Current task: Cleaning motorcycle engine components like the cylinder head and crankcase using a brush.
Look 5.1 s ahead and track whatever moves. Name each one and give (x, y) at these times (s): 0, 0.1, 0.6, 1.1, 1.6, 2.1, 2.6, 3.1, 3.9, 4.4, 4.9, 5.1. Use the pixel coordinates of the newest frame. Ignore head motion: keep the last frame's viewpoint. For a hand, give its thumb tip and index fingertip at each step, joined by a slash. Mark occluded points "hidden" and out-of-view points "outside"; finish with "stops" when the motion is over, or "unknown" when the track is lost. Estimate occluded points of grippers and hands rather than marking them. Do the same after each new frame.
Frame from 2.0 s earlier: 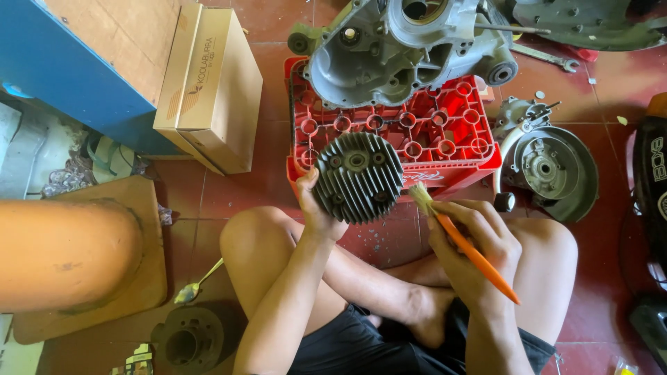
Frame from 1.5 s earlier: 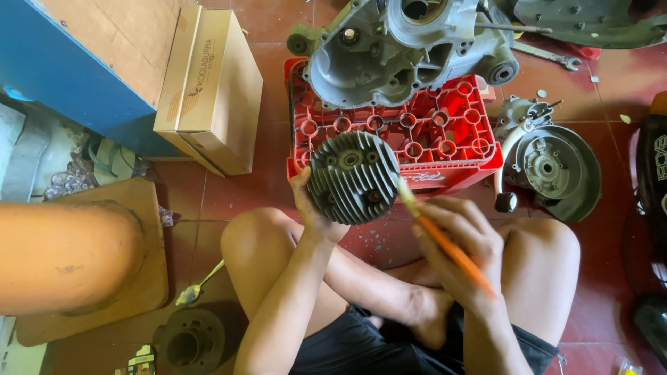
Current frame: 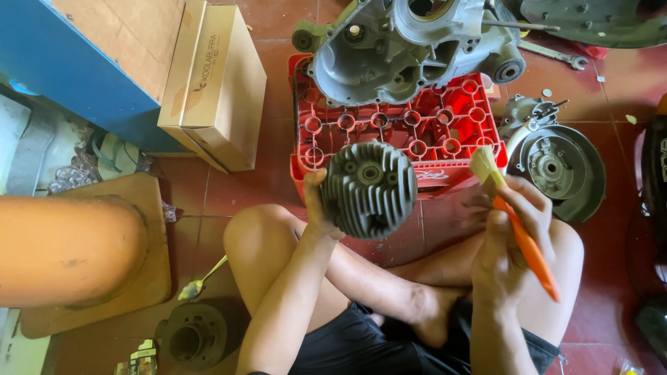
gray finned cylinder head: (369, 190) (372, 201) (418, 220) (406, 183) (391, 132) (389, 118) (387, 116) (382, 116) (389, 118) (385, 115) stops
orange-handled paintbrush: (515, 223) (491, 220) (476, 203) (462, 201) (504, 185) (430, 175) (457, 147) (476, 146) (477, 160) (459, 175) (438, 188) (466, 167)
left hand: (342, 178)/(377, 160) (347, 174)/(388, 172) (344, 175)/(398, 182) (385, 195)/(378, 170) (374, 138)/(367, 111) (367, 119)/(367, 94) (366, 121)/(367, 99) (370, 124)/(364, 106) (373, 126)/(371, 108) (366, 121)/(363, 103) (349, 119)/(353, 104) (348, 119)/(352, 105)
right hand: (494, 211)/(500, 193) (476, 201)/(463, 191) (458, 197)/(452, 183) (440, 189)/(439, 182) (473, 165)/(478, 161) (412, 155)/(408, 152) (423, 140)/(434, 133) (442, 141)/(457, 128) (454, 145)/(460, 142) (436, 168)/(445, 162) (417, 176)/(422, 172) (444, 161)/(450, 156)

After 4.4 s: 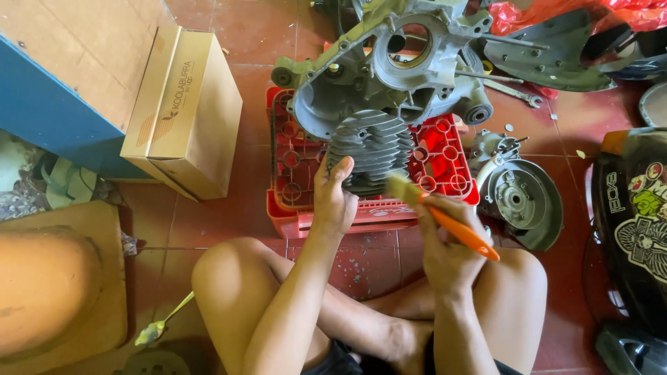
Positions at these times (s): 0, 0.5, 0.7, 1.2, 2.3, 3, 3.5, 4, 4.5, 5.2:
gray finned cylinder head: (369, 153) (363, 152) (366, 154) (368, 157) (375, 160) (373, 160) (372, 164) stops
orange-handled paintbrush: (442, 218) (422, 229) (446, 206) (476, 218) (456, 202) (449, 196) (485, 195) (474, 194) (452, 205) (464, 211)
left hand: (351, 159)/(348, 140) (333, 154)/(337, 139) (332, 154)/(335, 140) (336, 160)/(337, 136) (352, 165)/(350, 137) (347, 163)/(348, 139) (345, 162)/(348, 138) (348, 164)/(350, 141) (350, 168)/(351, 144) (351, 168)/(353, 148)
right hand: (419, 209)/(428, 204) (401, 215)/(406, 213) (425, 199)/(431, 194) (454, 207)/(462, 207) (432, 191)/(440, 188) (422, 190)/(431, 186) (463, 182)/(470, 179) (447, 181)/(454, 179) (428, 192)/(435, 189) (442, 197)/(450, 195)

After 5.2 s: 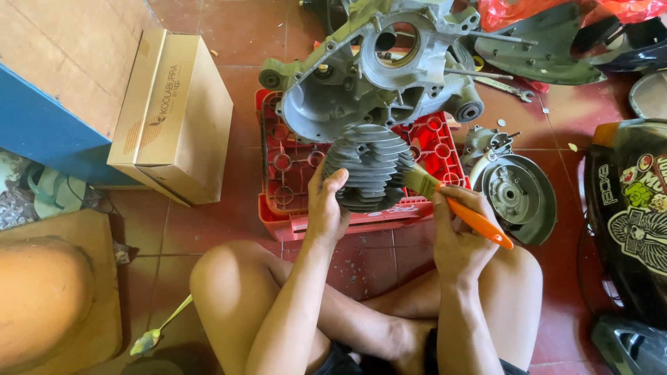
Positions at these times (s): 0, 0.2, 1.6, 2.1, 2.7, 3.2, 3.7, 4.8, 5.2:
gray finned cylinder head: (367, 168) (362, 166) (378, 174) (375, 207) (381, 206) (370, 191) (348, 180) (342, 176) (347, 177)
orange-handled paintbrush: (457, 208) (482, 207) (421, 217) (479, 188) (427, 250) (435, 256) (413, 254) (445, 221) (436, 206)
left hand: (343, 169)/(345, 148) (334, 168)/(338, 146) (386, 201)/(365, 158) (391, 238)/(362, 190) (391, 235)/(367, 189) (381, 222)/(350, 176) (331, 193)/(323, 167) (338, 192)/(312, 157) (344, 203)/(315, 158)
right hand: (435, 195)/(443, 193) (455, 197)/(466, 195) (393, 199)/(404, 196) (447, 181)/(461, 181) (404, 249)/(400, 226) (407, 245)/(415, 236) (389, 251)/(393, 239) (421, 211)/(430, 208) (412, 196)/(419, 195)

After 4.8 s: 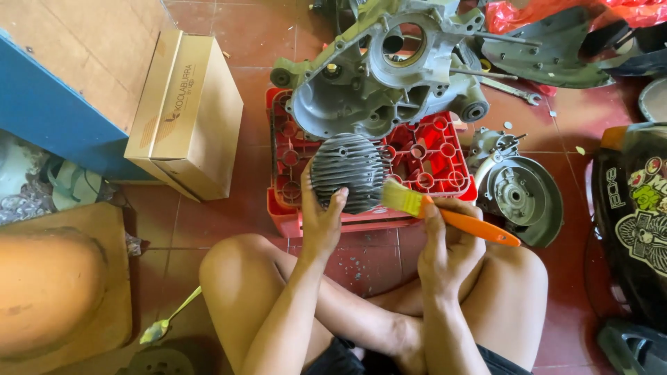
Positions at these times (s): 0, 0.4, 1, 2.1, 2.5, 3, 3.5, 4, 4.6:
gray finned cylinder head: (349, 173) (355, 174) (365, 180) (366, 183) (366, 184) (376, 183) (369, 185) stops
orange-handled paintbrush: (450, 217) (441, 201) (403, 221) (461, 202) (444, 226) (359, 244) (486, 216) (463, 199) (488, 182)
left hand: (346, 188)/(320, 155) (352, 199)/(323, 156) (371, 211)/(336, 159) (372, 209)/(336, 160) (374, 213)/(335, 165) (339, 207)/(350, 216) (374, 218)/(343, 169) stops
right hand: (427, 207)/(435, 204) (418, 192)/(425, 191) (379, 210)/(388, 206) (442, 194)/(450, 192) (415, 212)/(426, 210) (339, 235)/(346, 224) (459, 203)/(468, 203) (433, 192)/(444, 188) (474, 176)/(479, 173)

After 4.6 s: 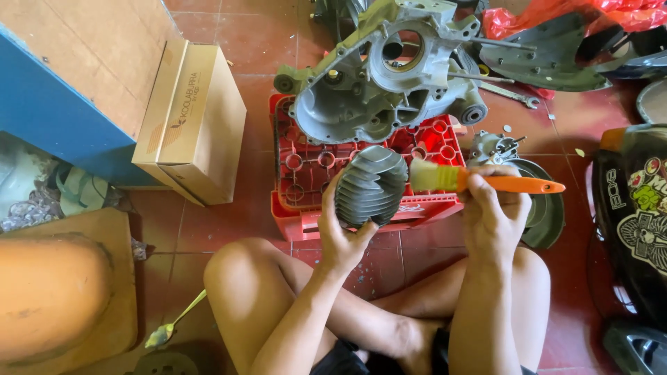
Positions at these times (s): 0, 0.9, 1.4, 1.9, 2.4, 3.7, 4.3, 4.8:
orange-handled paintbrush: (487, 182) (437, 225) (461, 196) (463, 179) (456, 161) (447, 219) (423, 232) (469, 208)
left hand: (374, 218)/(342, 170) (376, 210)/(336, 166) (369, 212)/(335, 163) (370, 214)/(341, 163) (365, 211)/(337, 162) (353, 184)/(345, 157) (360, 182)/(350, 144) (394, 220)/(349, 150)
right hand: (473, 176)/(478, 174) (412, 220)/(419, 216) (438, 195)/(447, 191) (438, 173)/(445, 169) (433, 156)/(438, 152) (419, 215)/(424, 209) (403, 231)/(405, 224) (437, 207)/(454, 200)

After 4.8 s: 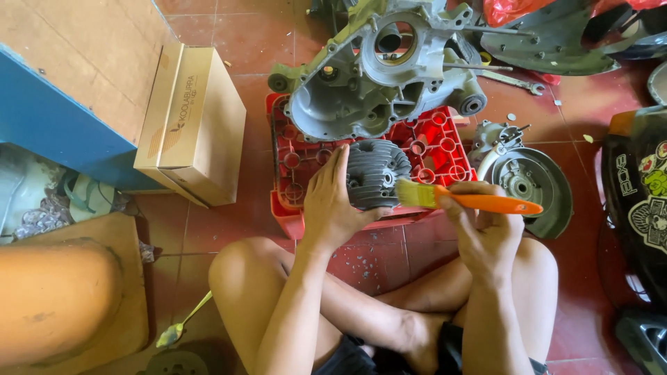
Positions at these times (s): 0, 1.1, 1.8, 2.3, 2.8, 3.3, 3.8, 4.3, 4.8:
orange-handled paintbrush: (468, 201) (478, 213) (442, 227) (454, 228) (443, 252) (419, 253) (413, 257) (413, 264) (417, 259)
left hand: (393, 214)/(346, 145) (389, 211)/(352, 142) (377, 214)/(359, 137) (402, 205)/(352, 137) (375, 212)/(365, 140) (366, 210)/(364, 144) stops
right hand: (436, 201)/(453, 193) (455, 215)/(460, 206) (422, 228)/(429, 218) (432, 229)/(439, 218) (422, 238)/(429, 239) (403, 241)/(408, 241) (399, 250)/(406, 243) stops

